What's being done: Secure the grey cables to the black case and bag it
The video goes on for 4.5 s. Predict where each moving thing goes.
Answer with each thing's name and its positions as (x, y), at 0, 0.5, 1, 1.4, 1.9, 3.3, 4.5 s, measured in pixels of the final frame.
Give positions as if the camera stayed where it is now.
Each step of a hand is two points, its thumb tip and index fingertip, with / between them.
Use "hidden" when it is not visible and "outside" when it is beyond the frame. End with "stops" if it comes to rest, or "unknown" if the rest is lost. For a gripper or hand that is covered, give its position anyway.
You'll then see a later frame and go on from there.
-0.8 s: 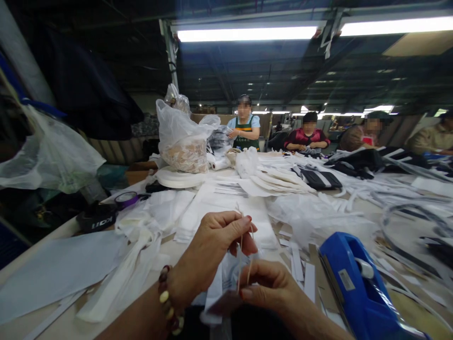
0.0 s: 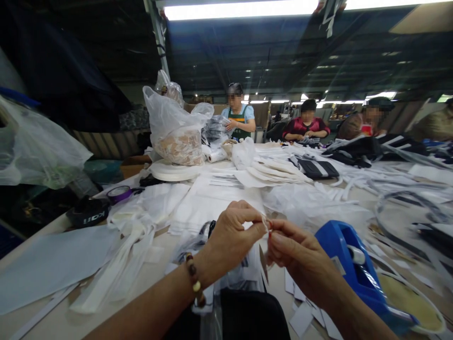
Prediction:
black case with wrapped grey straps: (230, 304) (230, 304) (224, 265) (222, 264) (220, 271) (218, 284) (217, 303)
left hand: (267, 225)/(272, 237) (227, 226)/(229, 226) (227, 223)/(229, 226) (226, 224)/(229, 226) (226, 222)/(229, 225) (215, 237)/(219, 232) (223, 226)/(219, 232)
right hand: (269, 235)/(261, 227) (253, 215)/(249, 221) (225, 228)/(230, 229) (225, 230)/(228, 231) (224, 230)/(228, 230) (225, 231)/(219, 234) (221, 232)/(221, 231)

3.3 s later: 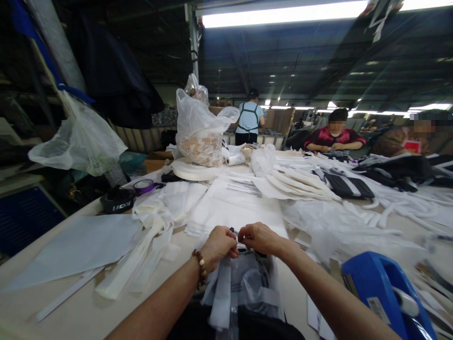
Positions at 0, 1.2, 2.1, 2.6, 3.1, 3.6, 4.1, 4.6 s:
brown cardboard hang tag with string: hidden hidden hidden hidden hidden hidden (260, 247) (243, 253)
black case with wrapped grey straps: (239, 302) (236, 323) (236, 318) (236, 320) (235, 318) (238, 276) (236, 299) (245, 312)
left hand: (233, 246)/(239, 241) (242, 235)/(237, 241) (242, 239)/(238, 239) (242, 239)/(239, 239) (244, 241)/(237, 246) (241, 242)/(242, 243) (246, 239)/(245, 243) (241, 252)/(234, 250)
right hand: (244, 241)/(237, 243) (240, 241)/(239, 240) (245, 241)/(239, 239) (242, 241)/(241, 240) (249, 237)/(250, 236) (256, 229)/(252, 226) (247, 244)/(245, 241) (249, 250)/(248, 241)

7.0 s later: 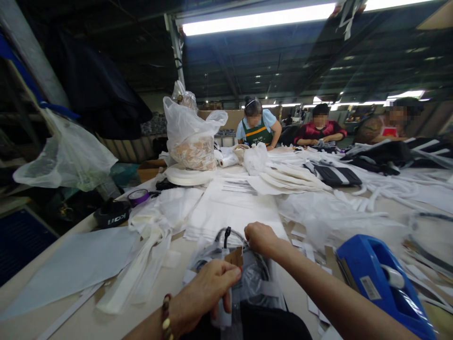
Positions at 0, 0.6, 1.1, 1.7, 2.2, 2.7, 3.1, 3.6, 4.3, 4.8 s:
brown cardboard hang tag with string: (234, 259) (240, 270) (241, 255) (246, 262) (257, 221) hidden hidden hidden hidden hidden
black case with wrapped grey straps: (244, 304) (244, 304) (244, 304) (244, 304) (244, 304) (232, 300) (236, 291) (245, 277) (256, 258) (238, 297)
left hand: (246, 267)/(240, 288) (247, 279)/(244, 299) (248, 267)/(241, 286) (252, 285)/(244, 306) (259, 233)/(266, 232) (215, 231)/(211, 229) (235, 241)/(242, 238) (241, 246)/(249, 247) (239, 249)/(249, 248) (244, 249)/(251, 245)
right hand: (242, 239)/(245, 236) (249, 239)/(240, 239) (252, 245)/(242, 248) (254, 248)/(243, 250) (249, 229)/(248, 236) (255, 232)/(254, 239) (252, 237)/(254, 242) (261, 261)/(267, 257) (260, 261)/(255, 264) (256, 261)/(268, 271)

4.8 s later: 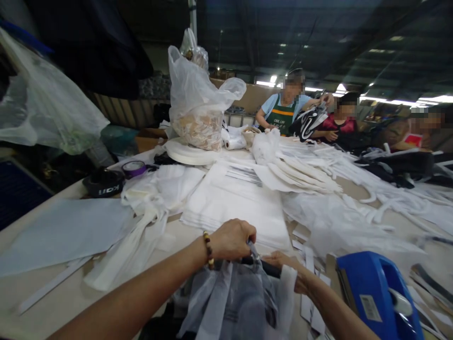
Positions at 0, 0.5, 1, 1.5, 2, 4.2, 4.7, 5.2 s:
black case with wrapped grey straps: (237, 307) (224, 314) outside outside outside (217, 217) stops
translucent plastic packing bag with printed text: (237, 198) (237, 198) (237, 198) (237, 198) (237, 198) (237, 198) (237, 198) (236, 188)
left hand: (247, 251)/(255, 246) (195, 242)/(198, 235) (192, 270)/(195, 246) (187, 279)/(197, 255) (209, 293)/(208, 277) unknown
right hand: (258, 264)/(268, 274) (261, 257)/(272, 269) (301, 298)/(301, 286) (292, 333)/(287, 311) (298, 338)/(292, 317) (251, 225)/(248, 226) (251, 223)/(250, 228) (248, 211)/(253, 216)

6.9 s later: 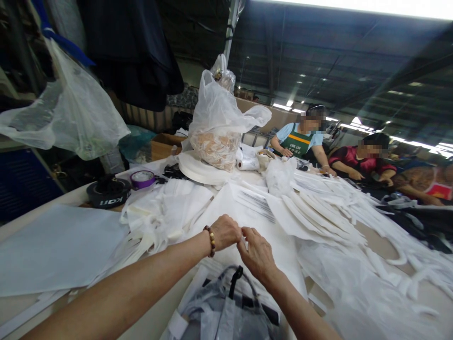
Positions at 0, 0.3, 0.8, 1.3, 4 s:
translucent plastic packing bag with printed text: (244, 215) (243, 228) (245, 234) (250, 236) (254, 275)
right hand: (242, 239)/(239, 237) (278, 259)/(270, 260) (301, 282)/(306, 283) (298, 289)/(297, 302) outside

